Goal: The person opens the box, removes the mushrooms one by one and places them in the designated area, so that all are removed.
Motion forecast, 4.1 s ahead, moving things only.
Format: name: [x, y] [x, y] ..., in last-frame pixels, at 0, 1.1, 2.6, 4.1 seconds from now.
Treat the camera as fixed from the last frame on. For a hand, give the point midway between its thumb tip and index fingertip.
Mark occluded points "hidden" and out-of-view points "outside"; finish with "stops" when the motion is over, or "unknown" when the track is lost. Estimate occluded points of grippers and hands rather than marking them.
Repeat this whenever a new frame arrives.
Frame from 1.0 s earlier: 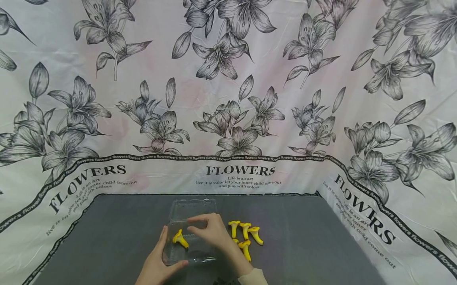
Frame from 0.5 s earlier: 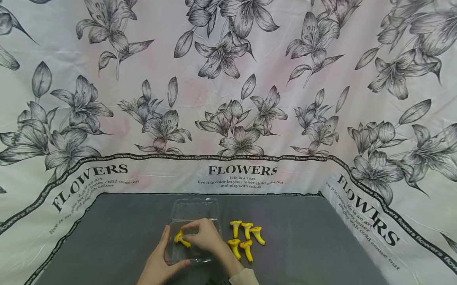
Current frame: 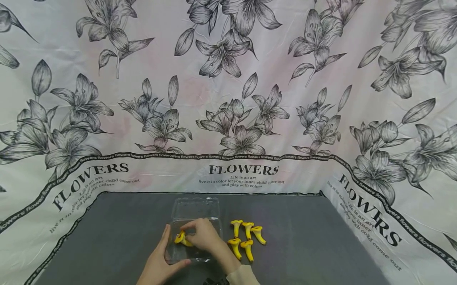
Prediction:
yellow mushroom: [183, 240] [182, 243] [247, 234] [260, 255]
right hand: [187, 232] [187, 235] [254, 228] [265, 246]

